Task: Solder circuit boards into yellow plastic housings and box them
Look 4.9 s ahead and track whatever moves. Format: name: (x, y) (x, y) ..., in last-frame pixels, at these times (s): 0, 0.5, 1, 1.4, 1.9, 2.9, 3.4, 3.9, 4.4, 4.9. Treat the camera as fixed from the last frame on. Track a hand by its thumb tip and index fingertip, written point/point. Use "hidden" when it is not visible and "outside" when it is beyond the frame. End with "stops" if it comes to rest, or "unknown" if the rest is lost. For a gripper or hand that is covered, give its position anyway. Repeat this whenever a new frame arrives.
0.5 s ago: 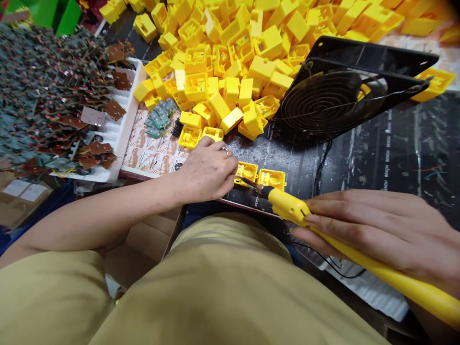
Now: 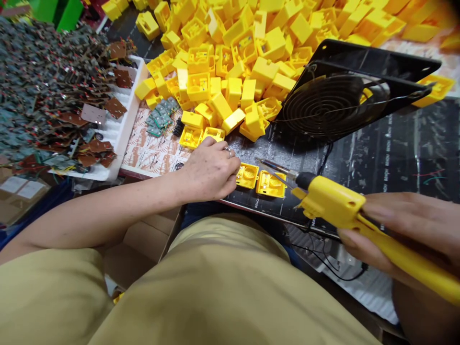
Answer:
yellow soldering gun: (297, 192) (302, 178) (306, 165) (300, 164) (293, 163) (289, 171) (274, 159) (288, 160) (290, 157) (292, 147)
yellow plastic housing: hidden (223, 185) hidden hidden hidden hidden hidden (128, 207) stops
yellow plastic housing: (247, 175) (247, 175) (178, 216) (136, 224) stops
yellow plastic housing: (272, 184) (272, 184) (259, 183) (258, 181) (256, 181) (257, 192) (259, 187) (268, 187) (270, 184) (286, 183)
yellow plastic housing: (213, 135) (213, 135) (213, 135) (217, 149) (214, 176) (237, 177) (241, 181) (251, 179) stops
yellow plastic housing: (190, 137) (190, 137) (190, 137) (190, 137) (190, 137) (190, 137) (216, 174) stops
green circuit board with wired parts: hidden hidden hidden hidden hidden hidden hidden (162, 127) (141, 127) (178, 155)
left hand: (232, 174)/(225, 175) (240, 191)/(249, 162) (167, 204)/(184, 187) (224, 161)/(233, 137) (205, 174)/(216, 164) (219, 173)/(225, 155) (219, 188)/(217, 171) (165, 111)/(176, 112) (137, 73)/(149, 81) (185, 130)/(195, 140)

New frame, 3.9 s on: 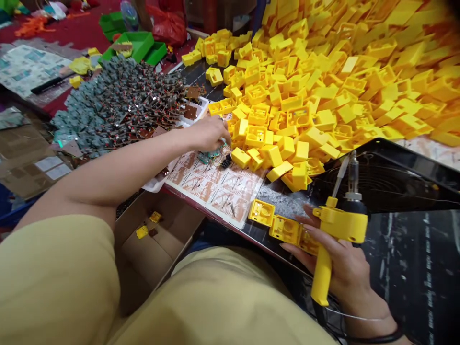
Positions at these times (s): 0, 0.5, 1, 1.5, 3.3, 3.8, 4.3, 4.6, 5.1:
yellow soldering gun: (342, 223) (343, 221) (354, 216) (284, 192) hidden (326, 278) (352, 285) (344, 281) (352, 272)
yellow plastic housing: (309, 241) (308, 236) (326, 241) stops
yellow plastic housing: (262, 213) (262, 213) (262, 213) (261, 212) (269, 220) (269, 218) (269, 219) (267, 219) (264, 217)
green circuit board with wired parts: (211, 153) (200, 153) (225, 184) (222, 185) hidden hidden hidden hidden hidden
left hand: (220, 142)/(226, 144) (218, 115)/(219, 120) (240, 166)/(243, 175) (246, 177)/(246, 180) (256, 218)/(252, 220) (257, 219)/(251, 220) (256, 218)/(251, 219) (256, 218)/(250, 218) (259, 206)/(255, 211)
right hand: (287, 238)/(298, 227) (297, 228)/(300, 222) (285, 238)/(307, 219) (261, 221)/(263, 206) unknown

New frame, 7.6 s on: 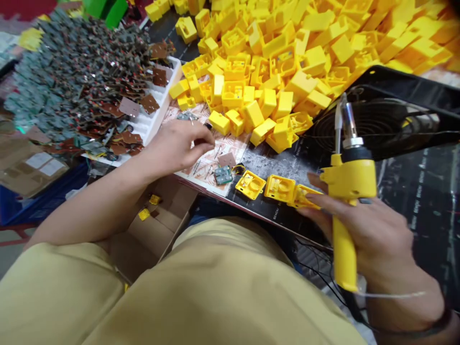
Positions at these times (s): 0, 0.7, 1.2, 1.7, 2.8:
yellow soldering gun: (350, 179) (313, 174) (266, 166) (278, 151) (332, 165)
yellow plastic housing: (250, 184) (250, 184) (243, 182) (252, 172) (250, 172)
green circuit board with wired parts: (224, 175) (224, 175) (220, 179) (207, 172) (210, 169)
left hand: (210, 145)/(213, 148) (209, 151)/(215, 155) (210, 171)/(218, 171) (202, 168)/(205, 166) (218, 164)/(219, 166)
right hand: (299, 208)/(298, 196) (275, 198)/(275, 191) (241, 197)/(244, 186) (248, 183)/(250, 169) (274, 200)/(287, 180)

